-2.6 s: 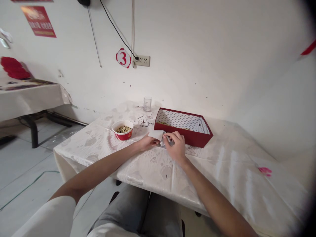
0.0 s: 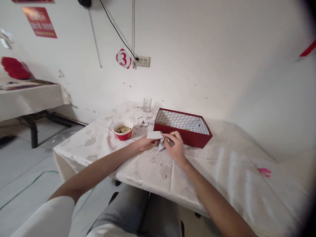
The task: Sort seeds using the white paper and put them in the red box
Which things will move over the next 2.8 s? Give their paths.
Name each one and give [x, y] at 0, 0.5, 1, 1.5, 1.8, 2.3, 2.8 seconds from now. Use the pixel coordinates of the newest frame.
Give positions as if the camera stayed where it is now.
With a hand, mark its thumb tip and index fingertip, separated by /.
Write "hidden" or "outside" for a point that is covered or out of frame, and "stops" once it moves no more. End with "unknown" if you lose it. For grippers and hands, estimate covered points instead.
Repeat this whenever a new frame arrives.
white paper sheet: [156, 136] [156, 135] [156, 136] [156, 134] [154, 133] [153, 132] [153, 147]
small gray metal tool: [169, 140] [169, 140] [169, 140] [168, 138] [165, 137] [159, 125] hidden
left hand: [161, 138]/[158, 139] [161, 137]/[159, 140] [162, 138]/[160, 139] [161, 136]/[161, 140] [160, 135]/[157, 138] [156, 132]/[158, 132] [159, 134]/[161, 140]
right hand: [166, 137]/[163, 134] [165, 138]/[163, 135] [165, 139]/[162, 135] [165, 137]/[163, 134] [161, 135]/[160, 132] [151, 122]/[151, 122] [133, 121]/[129, 120]

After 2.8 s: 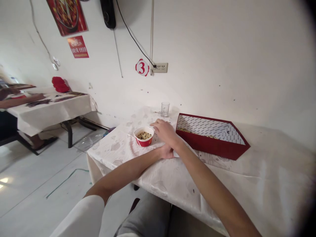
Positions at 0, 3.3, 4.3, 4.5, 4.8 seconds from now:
left hand: [182, 140]/[184, 146] [183, 148]/[186, 147] [184, 149]/[188, 147] [184, 148]/[186, 148] [185, 146]/[187, 146]
right hand: [155, 126]/[151, 126] [192, 150]/[189, 148] stops

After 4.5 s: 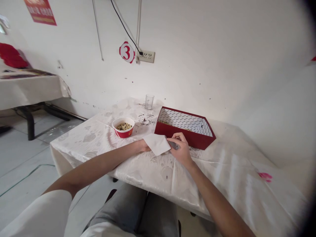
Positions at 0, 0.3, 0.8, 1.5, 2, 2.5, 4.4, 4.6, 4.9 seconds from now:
left hand: [162, 140]/[164, 140] [163, 139]/[165, 138] [162, 138]/[162, 139] [162, 138]/[163, 139] [164, 138]/[169, 138] [162, 142]/[165, 139] [163, 139]/[165, 141] [163, 140]/[166, 141] [165, 140]/[171, 135]
right hand: [169, 142]/[166, 140] [170, 142]/[166, 139] [170, 141]/[166, 138] [172, 142]/[167, 138] [171, 140]/[169, 136] [170, 140]/[167, 138] [175, 128]/[178, 128] [177, 134]/[177, 133] [177, 134]/[177, 135]

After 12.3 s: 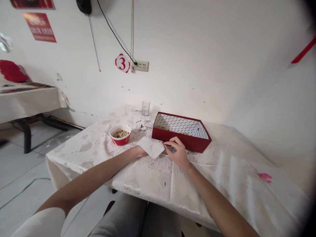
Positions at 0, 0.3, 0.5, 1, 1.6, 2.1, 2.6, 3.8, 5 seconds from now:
white paper sheet: [152, 147] [151, 147] [151, 147] [152, 146] [152, 144] [152, 145] [151, 144] [152, 144] [144, 143]
right hand: [166, 145]/[163, 143] [166, 145]/[163, 144] [166, 145]/[163, 144] [166, 145]/[164, 144] [166, 145]/[164, 144] [166, 145]/[164, 145] [165, 145]/[163, 144] [165, 147]/[164, 145] [134, 123]/[130, 123]

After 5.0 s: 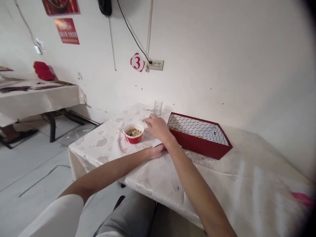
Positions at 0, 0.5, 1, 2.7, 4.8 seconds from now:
white paper sheet: [157, 143] [170, 146] [172, 145] hidden [171, 149]
left hand: [172, 145]/[172, 145] [173, 143]/[177, 143] [175, 143]/[180, 141] unknown
right hand: [148, 122]/[144, 122] [191, 138]/[192, 136] [189, 141]/[191, 141] [178, 153]/[175, 150] [181, 149]/[178, 146]

